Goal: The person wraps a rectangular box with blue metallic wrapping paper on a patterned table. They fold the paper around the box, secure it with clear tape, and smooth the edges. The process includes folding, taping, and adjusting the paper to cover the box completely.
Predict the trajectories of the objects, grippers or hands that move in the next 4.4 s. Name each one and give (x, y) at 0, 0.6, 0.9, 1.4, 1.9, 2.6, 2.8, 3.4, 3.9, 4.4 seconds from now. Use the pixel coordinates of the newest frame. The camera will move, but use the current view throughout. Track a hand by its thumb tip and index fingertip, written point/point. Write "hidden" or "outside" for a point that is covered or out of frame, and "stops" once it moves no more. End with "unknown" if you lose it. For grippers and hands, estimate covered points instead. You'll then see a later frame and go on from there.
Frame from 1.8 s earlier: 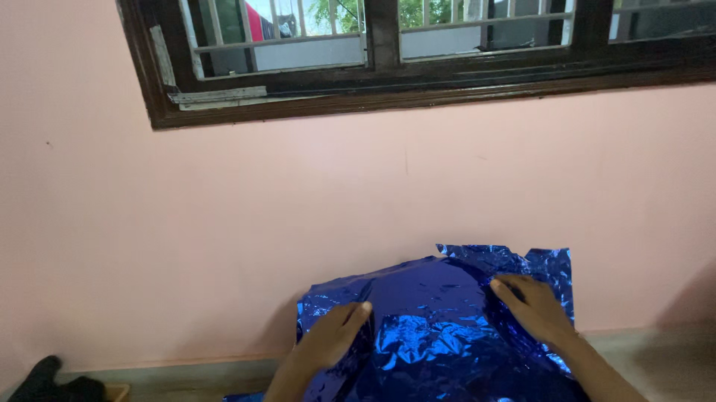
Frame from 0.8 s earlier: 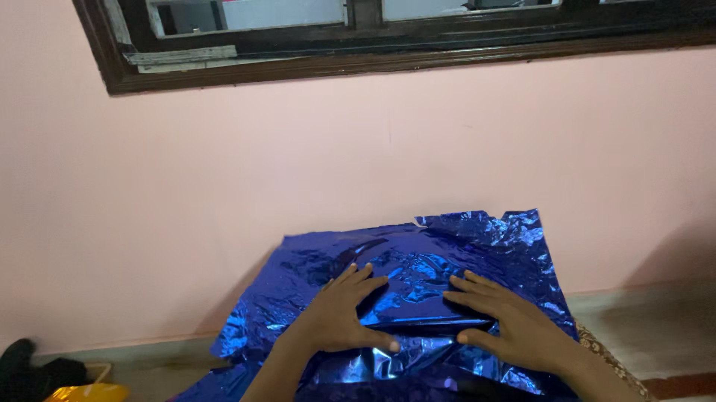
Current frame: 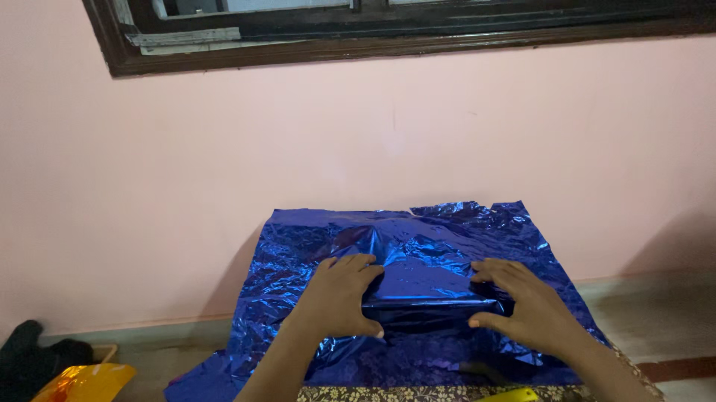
blue metallic wrapping paper covering a box: (412, 293) (412, 295) (415, 294) (412, 289) (415, 284) (411, 288) (398, 286) (387, 291) (377, 292) (375, 287)
left hand: (379, 337)/(380, 268) (386, 332)/(386, 272) (394, 326)/(393, 275) (392, 326)/(393, 276) (405, 332)/(397, 271) (406, 325)/(414, 267) (405, 318)/(410, 262) (400, 316)/(408, 256) (392, 311)/(399, 253) (393, 308)/(399, 251)
right hand: (469, 324)/(469, 274) (472, 319)/(474, 274) (472, 318)/(476, 275) (439, 329)/(434, 287) (443, 331)/(437, 287) (495, 332)/(493, 321) (504, 357)/(500, 345) (628, 380)/(620, 364) outside outside

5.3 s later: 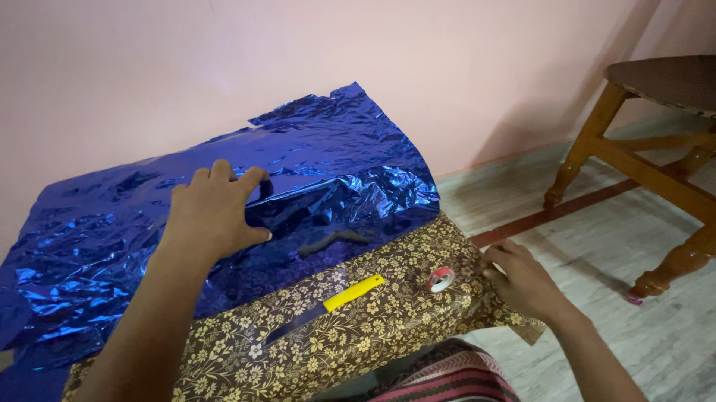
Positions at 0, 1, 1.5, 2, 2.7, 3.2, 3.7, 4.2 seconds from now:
blue metallic wrapping paper covering a box: (241, 223) (273, 210) (281, 210) stops
piece of clear tape: (481, 264) (313, 257) (302, 244) (308, 253) (275, 263) hidden hidden hidden
left hand: (265, 240)/(259, 179) (289, 244)/(281, 187) (294, 242)/(279, 190) (262, 264)/(265, 197) (264, 266)/(268, 200) (269, 266)/(269, 201) (270, 258)/(268, 200) (270, 257)/(268, 200)
right hand: (486, 273)/(485, 266) (324, 258)/(323, 250) (308, 249)/(313, 244) (315, 264)/(311, 248) (282, 269)/(284, 260) (281, 261)/(283, 254) (278, 258)/(279, 253) (278, 258)/(290, 252)

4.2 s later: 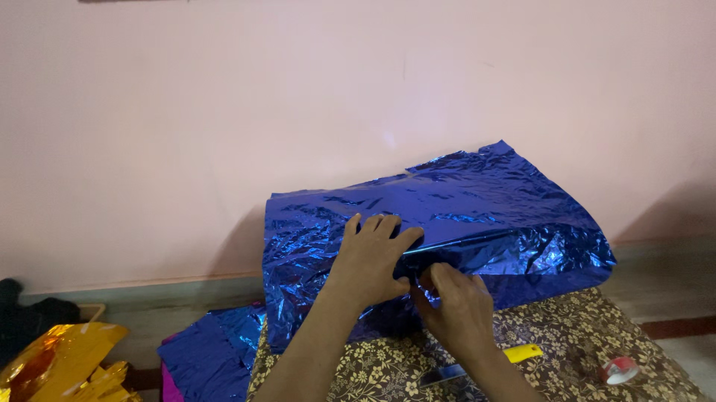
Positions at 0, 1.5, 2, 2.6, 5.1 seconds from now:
blue metallic wrapping paper covering a box: (431, 240) (380, 245) (374, 233) (393, 231) (378, 221)
left hand: (405, 284)/(418, 230) (421, 199)/(396, 199) (425, 196)/(399, 190) (415, 196)/(386, 186) (349, 198)/(345, 209)
right hand: (414, 287)/(429, 285) (549, 286)/(560, 288) (595, 293)/(601, 293) (634, 353)/(629, 350) (659, 390)/(652, 387)

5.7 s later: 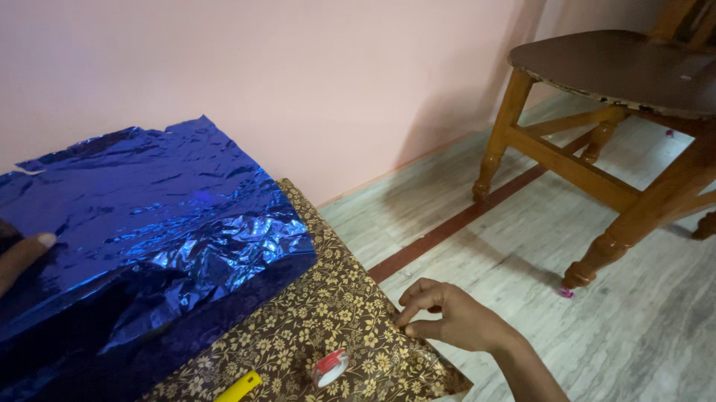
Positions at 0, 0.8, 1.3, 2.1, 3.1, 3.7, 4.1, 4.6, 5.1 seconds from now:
blue metallic wrapping paper covering a box: (123, 262) (121, 273) (94, 292) (82, 329) (68, 332) (78, 323) (81, 315) (82, 316) (75, 322)
piece of clear tape: hidden (405, 315) (426, 241) (254, 258) (218, 311) (232, 307) (223, 309) stops
left hand: (55, 240)/(41, 257) (74, 243)/(35, 247) (100, 242)/(54, 244) (198, 258)/(169, 211) (215, 295)/(203, 234) (217, 317)/(201, 233) (216, 300)/(205, 233) (217, 300)/(207, 231) (216, 292)/(194, 218)
right hand: (407, 333)/(398, 325) (407, 320)/(410, 322) (429, 242)/(426, 243) (269, 259)/(268, 262) (231, 323)/(231, 317) (232, 321)/(233, 311) (233, 323)/(227, 310) (234, 342)/(223, 316) (231, 342)/(229, 319)

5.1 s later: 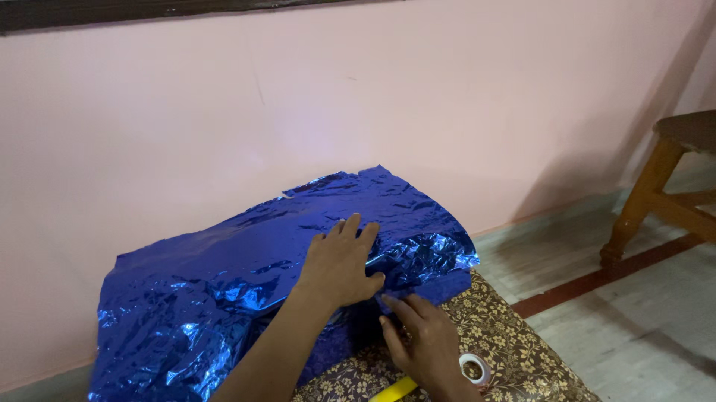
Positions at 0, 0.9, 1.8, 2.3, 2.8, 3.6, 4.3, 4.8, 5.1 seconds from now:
blue metallic wrapping paper covering a box: (293, 281) (302, 280) (320, 287) (308, 284) (300, 279) (286, 274) (287, 276) (288, 273) (294, 273)
left hand: (381, 280)/(371, 224) (324, 318)/(325, 261) (209, 267)/(207, 249) (262, 237)/(255, 236) (334, 262)/(306, 209) (322, 349)/(324, 262) (299, 325)/(316, 264) (298, 341)/(314, 266) (276, 335)/(298, 260)
right hand: (386, 322)/(387, 304) (303, 206)/(308, 193) (336, 199)/(339, 215) (368, 248)/(360, 251) (357, 298)/(358, 283) (362, 324)/(355, 312) (362, 261)/(351, 228) (344, 281)/(343, 240) (339, 277)/(346, 243)

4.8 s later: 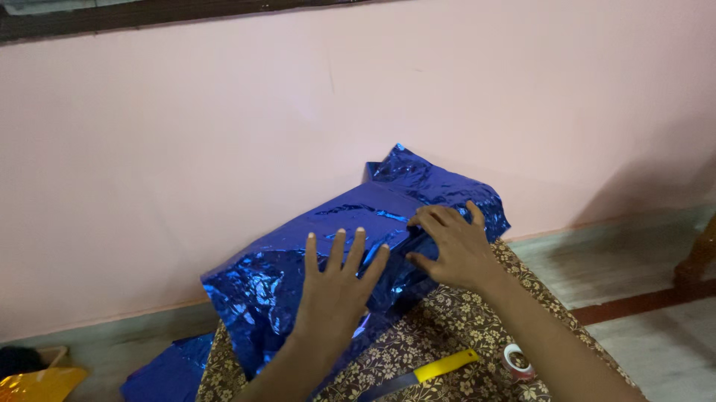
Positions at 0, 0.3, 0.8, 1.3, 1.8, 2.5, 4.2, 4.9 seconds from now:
blue metallic wrapping paper covering a box: (358, 246) (364, 246) (371, 240) (368, 241) (349, 240) (350, 238) hidden (370, 230)
left hand: (364, 310)/(387, 242) (344, 302)/(371, 234) (336, 284)/(369, 233) (366, 292)/(370, 233) (350, 280)/(355, 229) (336, 279)/(337, 226) unknown
right hand: (409, 261)/(412, 221) (405, 256)/(416, 224) (386, 287)/(402, 230) (376, 284)/(407, 224) (463, 306)/(463, 274) (579, 360)/(541, 339) (572, 315)/(562, 311) (572, 317)/(569, 315)

